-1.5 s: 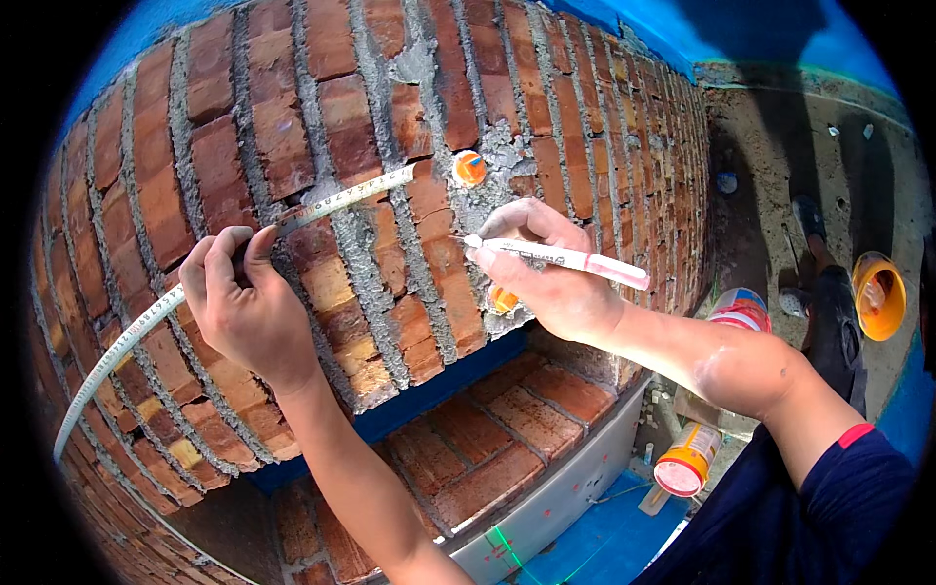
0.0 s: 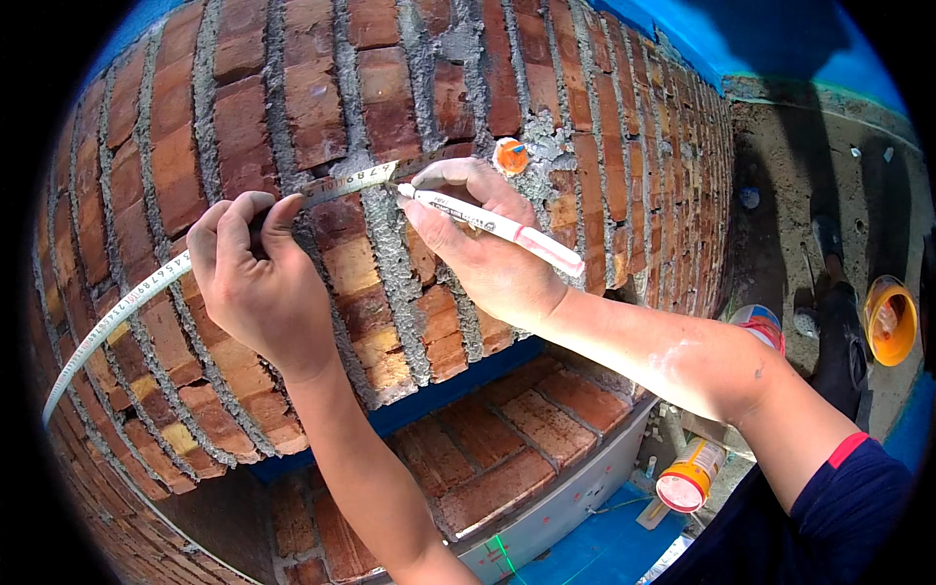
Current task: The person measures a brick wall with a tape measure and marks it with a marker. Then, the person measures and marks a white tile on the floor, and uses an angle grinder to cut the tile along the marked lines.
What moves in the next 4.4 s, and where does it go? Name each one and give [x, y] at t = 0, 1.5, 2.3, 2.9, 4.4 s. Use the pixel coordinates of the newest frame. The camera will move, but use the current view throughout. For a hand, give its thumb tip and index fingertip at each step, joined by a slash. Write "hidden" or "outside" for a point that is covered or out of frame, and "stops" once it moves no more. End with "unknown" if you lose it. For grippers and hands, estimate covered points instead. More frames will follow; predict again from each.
white measuring tape strip: [143, 292] [146, 291] [148, 293] [163, 278] [160, 272]
white marker with pink cap: [494, 224] [507, 218] [812, 281] [804, 277] [811, 271]
left hand: [282, 196]/[268, 197] [281, 192]/[266, 193] [324, 186]/[307, 188] [329, 184]/[315, 187] [329, 178]/[315, 179]
right hand: [413, 212]/[420, 192] [423, 209]/[427, 197] [788, 270]/[788, 268] [779, 266]/[779, 265] [786, 262]/[787, 257]

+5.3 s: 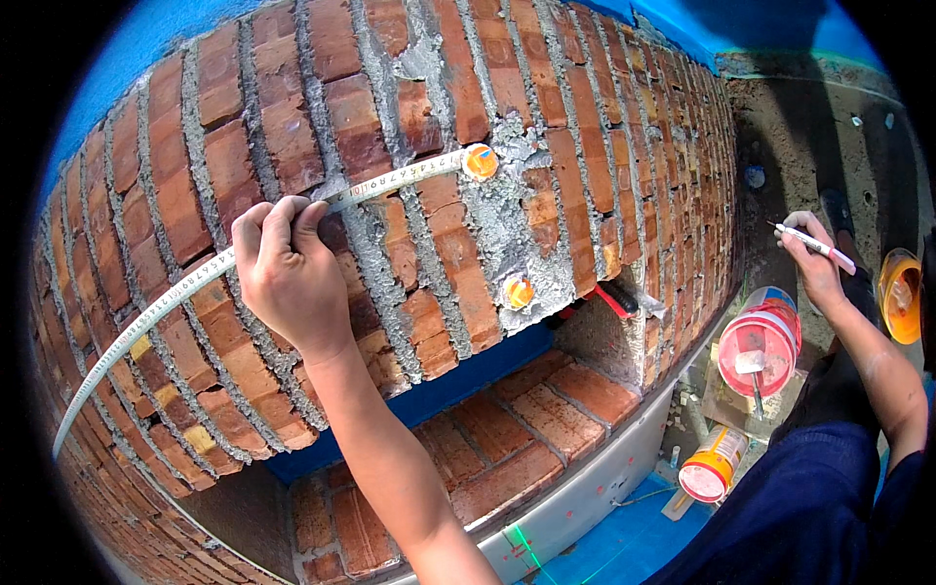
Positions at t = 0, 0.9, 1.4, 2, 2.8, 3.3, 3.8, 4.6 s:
white measuring tape strip: [175, 294] [173, 296] [168, 300] [171, 362] [251, 430] stops
white marker with pink cap: [813, 244] [815, 244] [816, 244] [850, 259] [841, 298] [845, 304] [845, 300] [840, 297]
left hand: [313, 201]/[301, 203] [309, 203]/[297, 205] [315, 202]/[299, 203] [303, 267]/[294, 272] [364, 343]/[355, 348] [367, 343]/[358, 345] [366, 342]/[357, 343] [375, 338]/[363, 343]
right hand: [786, 235]/[787, 231] [786, 235]/[787, 229] [789, 234]/[790, 231] [821, 247]/[821, 243] [813, 290]/[813, 283] stops

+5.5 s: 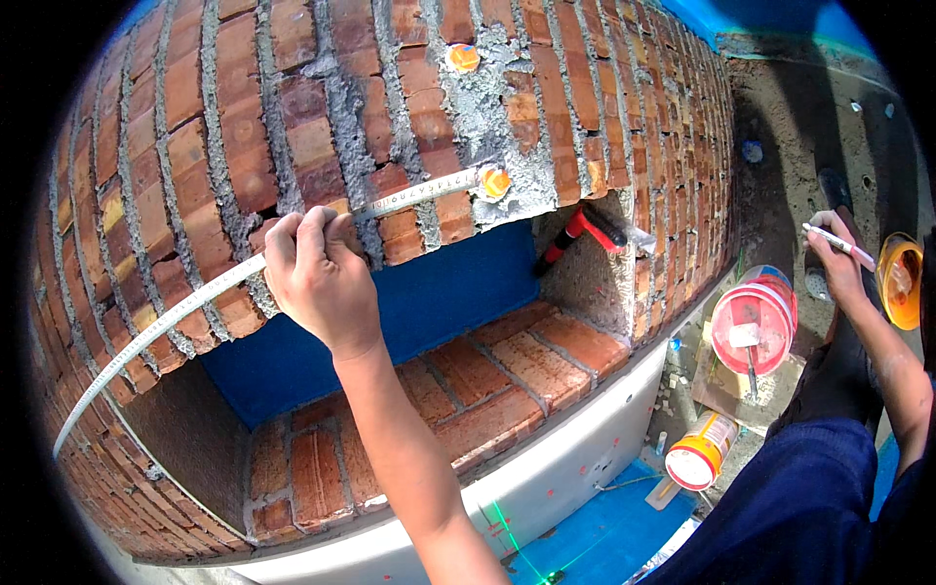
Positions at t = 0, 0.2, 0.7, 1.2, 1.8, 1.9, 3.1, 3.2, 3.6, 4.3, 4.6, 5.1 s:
white measuring tape strip: [197, 298] [198, 302] [197, 303] [194, 299] [199, 298] [198, 298] [190, 307] [193, 307] [181, 306] hidden [832, 281] [741, 247]
white marker with pink cap: [841, 244] [839, 243] [838, 241] [837, 242] [837, 240] [838, 240] [844, 241] [845, 236] [844, 209] hidden hidden hidden
left hand: [331, 213]/[322, 214] [325, 219]/[318, 218] [327, 219]/[319, 217] [331, 217]/[319, 217] [330, 218]/[320, 218] [329, 218]/[320, 218] [332, 220]/[321, 223] [335, 222]/[324, 224] [356, 237]/[349, 230] [731, 424]/[732, 407] [729, 435]/[727, 413] [614, 415]/[624, 411]
right hand: [812, 232]/[811, 230] [811, 231]/[811, 230] [810, 232]/[810, 230] [808, 230]/[807, 229] [809, 230]/[809, 227] [809, 230]/[809, 227] [815, 229]/[816, 228] [815, 228]/[815, 225] [815, 223]/[813, 226] [876, 194]/[822, 167] unknown

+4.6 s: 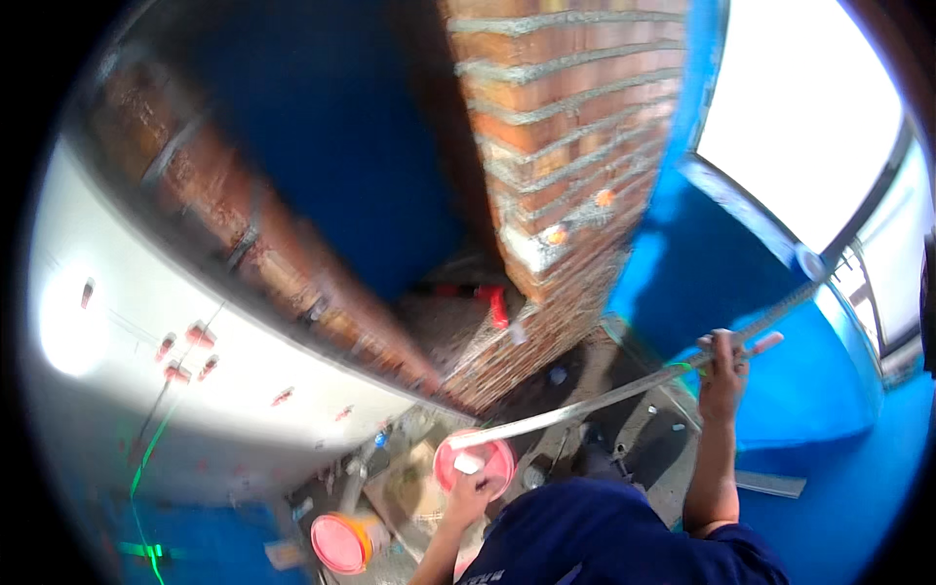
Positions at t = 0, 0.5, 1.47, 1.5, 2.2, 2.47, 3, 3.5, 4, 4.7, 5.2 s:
white measuring tape strip: [665, 376] [650, 340] [617, 214] [618, 212] [629, 201] [627, 197] [629, 197] [627, 198] [622, 202] [604, 221] [629, 198]
white marker with pink cap: [747, 352] [754, 298] [733, 188] [733, 187] [721, 185] [719, 180] [718, 180] [718, 175] [720, 169] stops
left hand: [502, 483]/[502, 470] [405, 419]/[415, 421] [384, 386]/[383, 381] [383, 387]/[381, 382] [352, 389]/[355, 388] [352, 388]/[352, 388] [355, 385]/[353, 387] [354, 387]/[355, 388] [360, 389]/[362, 388] [378, 375]/[378, 372] [359, 387]/[362, 385]
right hand: [725, 336]/[718, 335] [732, 290]/[722, 287] [718, 174]/[714, 184] [717, 173]/[714, 183] [704, 173]/[705, 179] [702, 168]/[703, 174] [702, 166]/[703, 174] [699, 164]/[702, 173] [699, 161]/[695, 166] stops

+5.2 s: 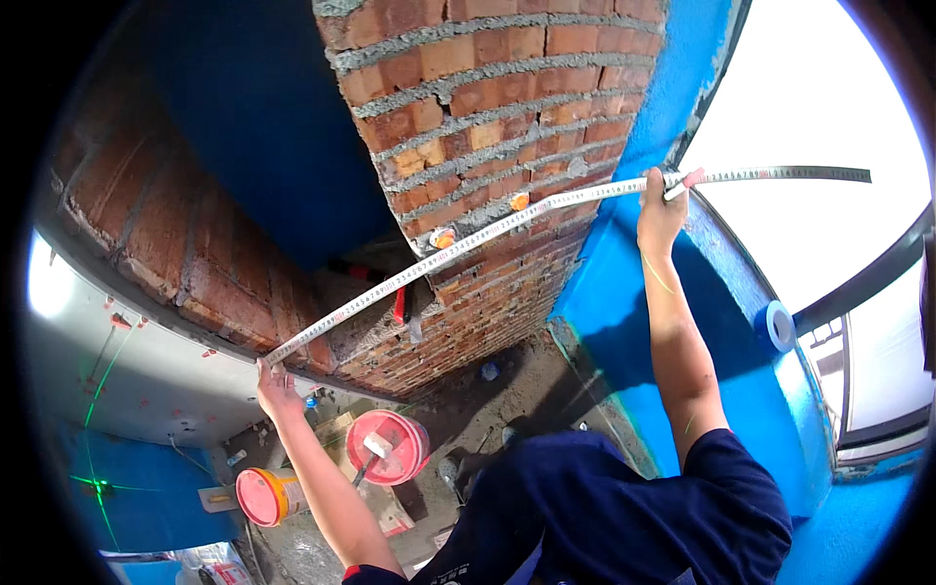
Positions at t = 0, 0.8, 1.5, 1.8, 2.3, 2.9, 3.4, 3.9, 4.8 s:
white measuring tape strip: [544, 205] [546, 199] [527, 198] [512, 202] [512, 198] [539, 185] [549, 181] [535, 183] [509, 189]
white marker with pink cap: [682, 186] [696, 183] [706, 203] [698, 207] [697, 206] [676, 238] [660, 271] [651, 296] [641, 328]
left hand: [255, 359]/[265, 357] [253, 357]/[263, 354] [266, 341]/[268, 338] [257, 343]/[262, 344] [255, 347]/[260, 344] [247, 352]/[249, 344] [230, 353]/[240, 340] [222, 356]/[229, 345] [219, 354]/[228, 341]
right hand: [655, 172]/[652, 177] [664, 169]/[659, 175] [680, 184]/[673, 187] [672, 192]/[665, 196] [671, 190]/[664, 195] [662, 217]/[657, 217] [649, 249]/[641, 246] [633, 270]/[629, 262] [616, 293]/[624, 286]

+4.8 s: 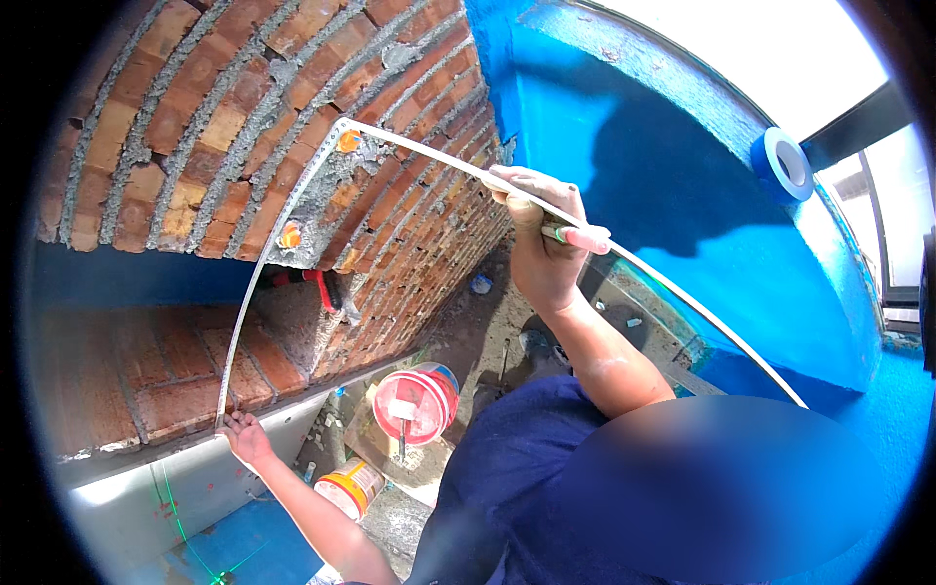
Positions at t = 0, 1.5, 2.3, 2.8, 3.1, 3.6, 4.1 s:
white marker with pink cap: [565, 234] [580, 230] [582, 224] [582, 217] [595, 211] [601, 196] [595, 198]
right hand: [507, 198]/[512, 184] [504, 194]/[544, 186] [517, 196]/[523, 172] [519, 190]/[521, 166] [532, 180]/[531, 160] [535, 167]/[539, 147] [528, 170]/[529, 147]

